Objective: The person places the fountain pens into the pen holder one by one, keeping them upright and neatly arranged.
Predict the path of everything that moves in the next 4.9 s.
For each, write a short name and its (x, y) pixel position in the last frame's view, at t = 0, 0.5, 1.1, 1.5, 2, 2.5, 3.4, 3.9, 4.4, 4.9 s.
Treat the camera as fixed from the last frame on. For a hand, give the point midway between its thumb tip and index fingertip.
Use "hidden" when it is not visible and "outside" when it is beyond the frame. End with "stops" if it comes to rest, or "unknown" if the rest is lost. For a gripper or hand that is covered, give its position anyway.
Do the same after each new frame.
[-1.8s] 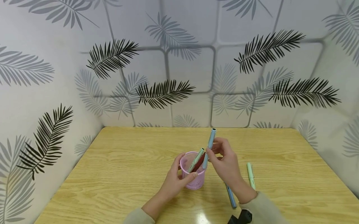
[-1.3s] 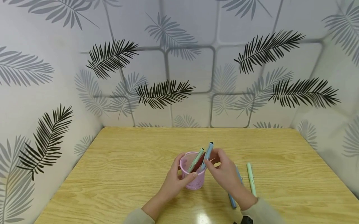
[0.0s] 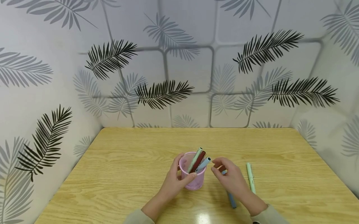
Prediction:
mint green fountain pen: (251, 180) (251, 180) (251, 180) (251, 180) (251, 181) (251, 180) (251, 179) (254, 177) (256, 174) (256, 172)
right hand: (210, 161) (219, 164) (231, 162) (241, 162) (246, 167) (245, 171) (247, 168) (248, 165) (250, 163) (249, 159)

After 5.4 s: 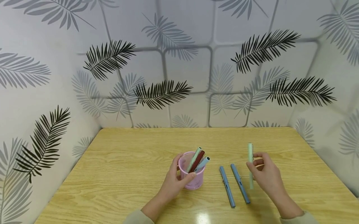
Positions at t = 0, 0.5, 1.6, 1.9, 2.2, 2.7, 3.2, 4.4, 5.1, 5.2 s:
mint green fountain pen: (251, 166) (242, 165) (223, 158) (220, 154) (214, 153) (207, 153) (199, 159) (186, 167) stops
right hand: (244, 154) (237, 154) (220, 149) (217, 148) (212, 146) (206, 147) (198, 153) (206, 159) (216, 159) (216, 159)

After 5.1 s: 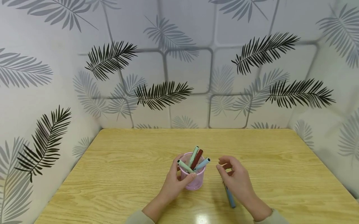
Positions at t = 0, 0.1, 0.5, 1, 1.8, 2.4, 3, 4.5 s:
right hand: (216, 159) (217, 159) (222, 159) (232, 158) (234, 163) (234, 169) (232, 172) (235, 169)

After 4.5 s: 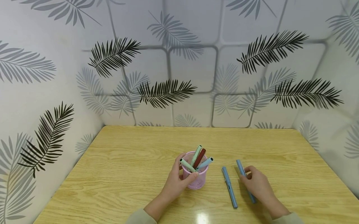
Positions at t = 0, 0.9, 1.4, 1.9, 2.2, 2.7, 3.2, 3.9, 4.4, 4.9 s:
dark blue fountain pen: (246, 181) (244, 176) (240, 174) (231, 172) (224, 169) (214, 160) (204, 158) (197, 166) (194, 169) (194, 169)
right hand: (238, 169) (236, 164) (234, 163) (225, 163) (220, 162) (212, 156) (202, 155) (198, 162) (200, 164) (206, 164)

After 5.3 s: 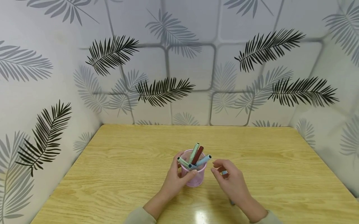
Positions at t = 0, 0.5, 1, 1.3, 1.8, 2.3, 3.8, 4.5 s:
dark blue fountain pen: (225, 174) (225, 174) (225, 174) (225, 174) (227, 184) (228, 184) (231, 182) (230, 176)
right hand: (211, 163) (215, 164) (221, 163) (222, 166) (224, 170) (223, 173) (225, 172) (226, 169)

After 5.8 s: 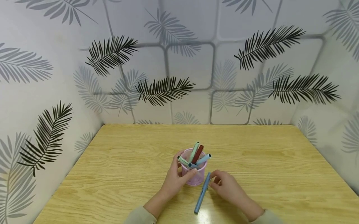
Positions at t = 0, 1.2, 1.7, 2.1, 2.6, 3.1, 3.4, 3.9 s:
dark blue fountain pen: (203, 193) (216, 194) (219, 187) (222, 181) (218, 172) (212, 157) (209, 154) (202, 159)
right hand: (207, 176) (208, 176) (213, 166) (215, 162) (216, 156) (215, 145) (212, 144) (206, 152)

